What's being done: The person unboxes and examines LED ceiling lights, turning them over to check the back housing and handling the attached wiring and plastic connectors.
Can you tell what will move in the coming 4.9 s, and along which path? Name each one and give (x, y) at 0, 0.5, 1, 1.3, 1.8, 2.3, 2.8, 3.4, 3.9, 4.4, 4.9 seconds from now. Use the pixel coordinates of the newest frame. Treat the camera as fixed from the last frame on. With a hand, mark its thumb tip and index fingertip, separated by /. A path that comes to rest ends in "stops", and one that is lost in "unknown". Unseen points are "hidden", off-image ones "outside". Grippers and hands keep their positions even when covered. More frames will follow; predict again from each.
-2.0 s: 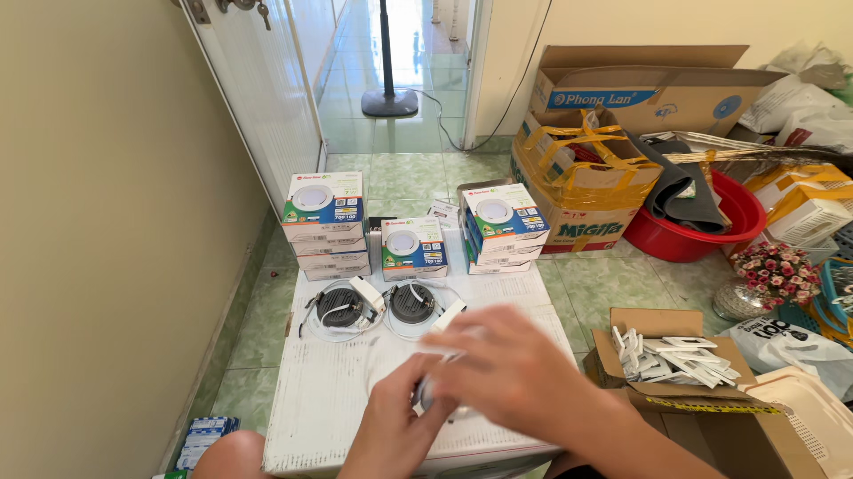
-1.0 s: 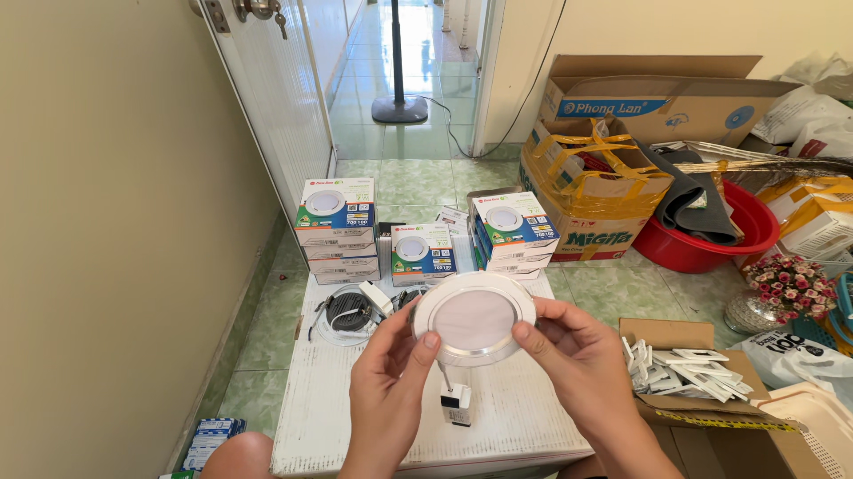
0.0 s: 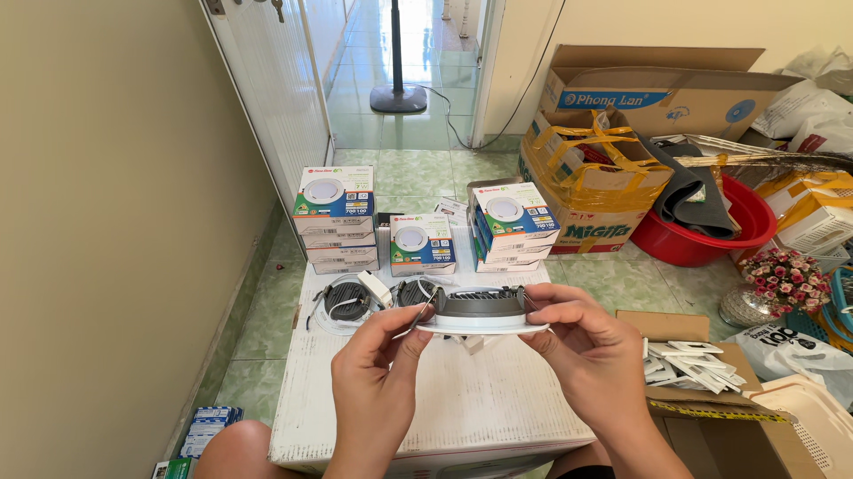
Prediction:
round white LED downlight with wired driver: (481, 313) (479, 306) (486, 303) (493, 293) (488, 290) (494, 301) (495, 311) (503, 326) (505, 317) (486, 310) (468, 311)
left hand: (425, 332)/(426, 312) (424, 329)/(413, 301) (439, 321)/(419, 282) (441, 307)/(437, 289) (440, 302)/(433, 311) (441, 317)/(433, 290) (447, 318)/(441, 285) (497, 324)/(494, 289) (467, 323)/(462, 293) (434, 322)/(427, 288) (427, 322)/(417, 289)
right hand: (526, 336)/(531, 322) (532, 328)/(531, 283) (533, 313)/(532, 281) (541, 306)/(533, 292) (543, 300)/(536, 311) (545, 323)/(544, 296) (528, 339)/(531, 303) (483, 334)/(469, 309) (506, 342)/(512, 305) (529, 326)/(527, 300) (525, 326)/(526, 286)

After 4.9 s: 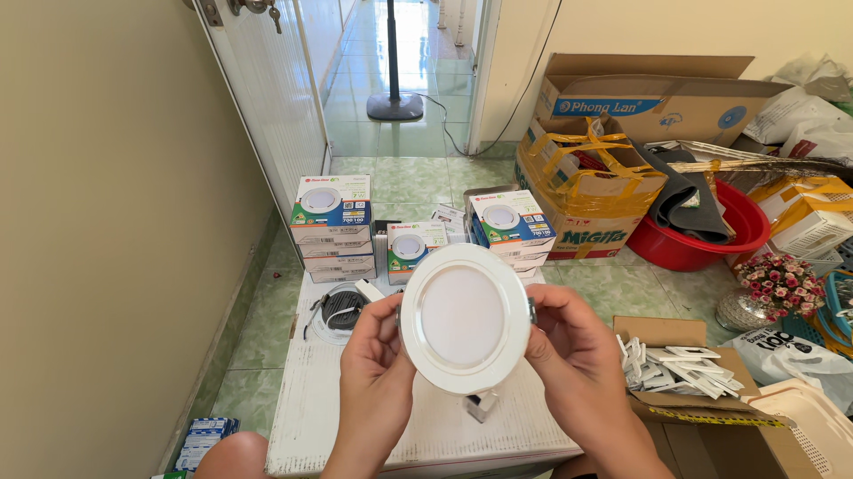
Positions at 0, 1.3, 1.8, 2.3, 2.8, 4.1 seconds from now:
round white LED downlight with wired driver: (465, 318) (477, 316) (490, 309) (491, 315) (494, 306) (509, 330)
left hand: (424, 329)/(414, 296) (429, 330)/(431, 306) (460, 346)/(449, 326) (461, 341)/(451, 319) (461, 351)/(438, 303) (455, 335)/(449, 315)
right hand: (521, 333)/(522, 292) (512, 339)/(532, 322) (519, 331)/(539, 304) (525, 328)/(535, 311) (525, 338)/(542, 291) (550, 313)/(553, 308)

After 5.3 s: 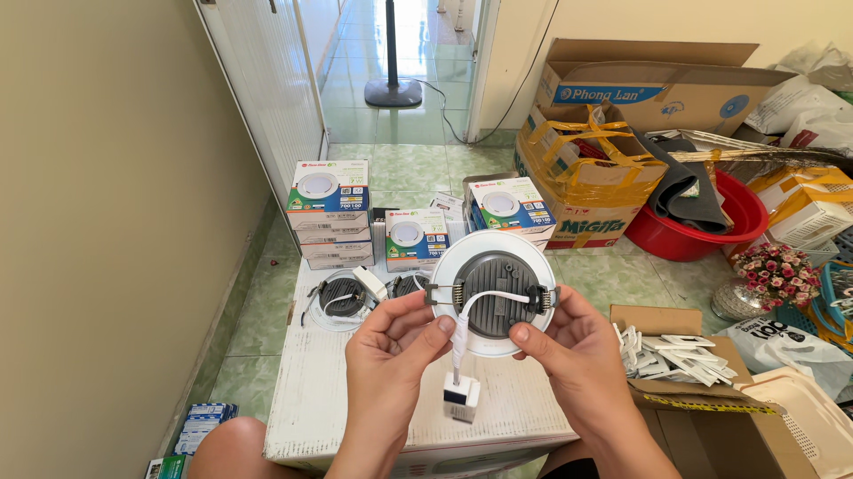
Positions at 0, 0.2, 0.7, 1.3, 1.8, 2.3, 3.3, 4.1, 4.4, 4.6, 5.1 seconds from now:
round white LED downlight with wired driver: (493, 294) (490, 293) (503, 301) (505, 299) (489, 303) (480, 313) (468, 345) (446, 363) stops
left hand: (447, 323)/(431, 299) (447, 324)/(429, 297) (500, 358)/(481, 310) (478, 349)/(456, 319) (442, 337)/(422, 321) (438, 338)/(428, 322) (458, 412)/(468, 373) (453, 350)/(465, 340) (451, 353)/(466, 335) (470, 366)/(479, 342) (457, 360)/(481, 350)
right hand: (516, 329)/(526, 297) (525, 322)/(522, 295) (521, 328)/(483, 304) (538, 331)/(548, 329) (519, 335)/(519, 314) (477, 372)/(513, 345) (490, 363)/(486, 349) (476, 388)/(472, 360) (489, 388)/(485, 374) (460, 407)/(485, 364) (469, 401)/(493, 390)

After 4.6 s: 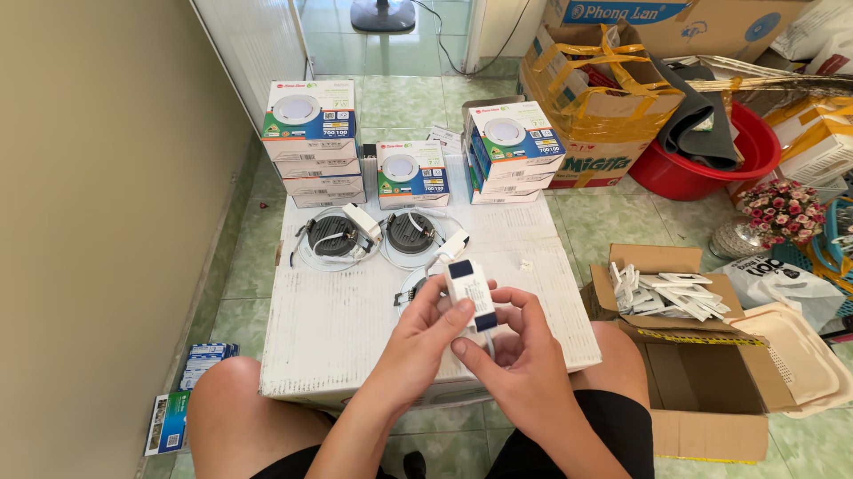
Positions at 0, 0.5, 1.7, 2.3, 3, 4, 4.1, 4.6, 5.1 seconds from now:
left hand: (470, 303)/(480, 279) (456, 297)/(482, 287) (459, 309)/(464, 279) (468, 311)/(468, 285) (459, 310)/(465, 287) (456, 305)/(468, 316) (456, 305)/(469, 312) (452, 307)/(470, 289) (452, 310)/(463, 294)
right hand: (459, 345)/(486, 301) (468, 338)/(494, 328) (512, 310)/(463, 321) (502, 324)/(453, 342) (499, 324)/(460, 315) (486, 341)/(470, 338) (485, 342)/(469, 336) (496, 341)/(462, 340) (485, 343)/(468, 337)

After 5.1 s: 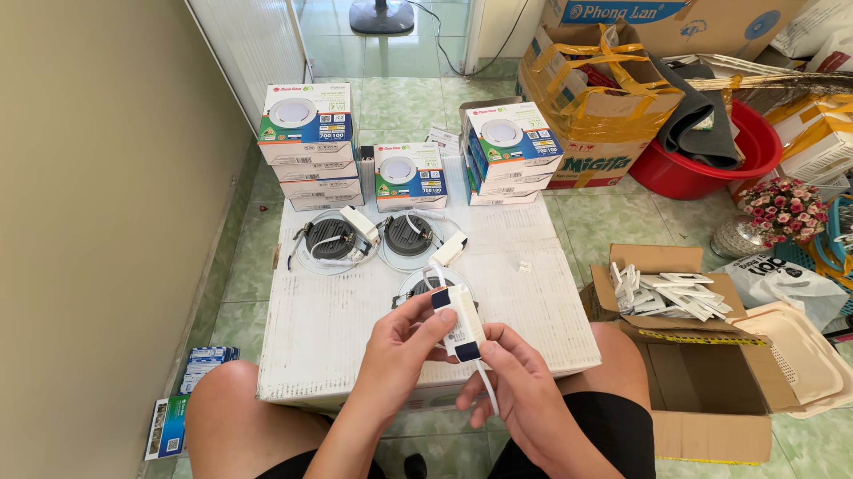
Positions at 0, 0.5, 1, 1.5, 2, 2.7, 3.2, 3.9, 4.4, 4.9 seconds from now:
left hand: (450, 313)/(460, 296) (457, 318)/(453, 290) (463, 324)/(450, 289) (446, 335)/(461, 303) (440, 359)/(458, 298) (447, 322)/(458, 288) (463, 342)/(440, 291) (402, 328)/(413, 306) (435, 333)/(454, 313) (427, 350)/(452, 323)
right hand: (483, 345)/(466, 340) (465, 358)/(476, 336) (462, 359)/(474, 328) (455, 369)/(474, 326) (489, 341)/(481, 302) (495, 299)/(458, 293) (466, 330)/(481, 310) (468, 341)/(463, 331) (490, 296)/(489, 280) (468, 290)/(463, 287)

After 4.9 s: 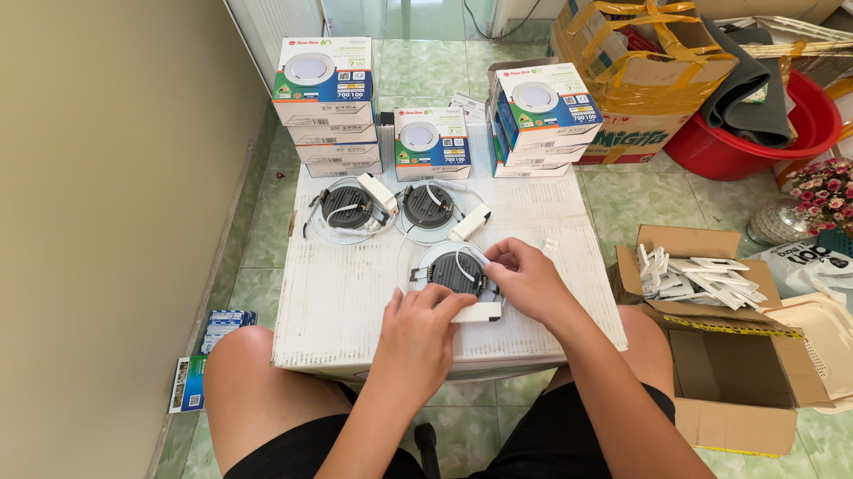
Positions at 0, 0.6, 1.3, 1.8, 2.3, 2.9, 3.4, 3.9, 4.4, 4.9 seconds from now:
round white LED downlight with wired driver: (456, 275) (465, 276) (475, 278) (469, 288) (453, 313) (485, 352) (488, 352) (488, 349) (456, 313) (458, 314)
left hand: (445, 327)/(473, 300) (435, 326)/(444, 299) (441, 308)/(417, 294) (425, 305)/(407, 267) (476, 342)/(406, 281) (504, 394)/(450, 303) (507, 394)/(452, 303) (509, 389)/(450, 300) (481, 340)/(406, 282) (441, 308)/(410, 277)
right hand: (491, 267)/(485, 264) (491, 272)/(490, 250) (508, 298)/(516, 262) (484, 327)/(512, 291) (536, 307)/(549, 303) (499, 285)/(492, 258) (493, 300)/(487, 283) (500, 289)/(484, 284) (501, 321)/(490, 290) (495, 343)/(491, 291)

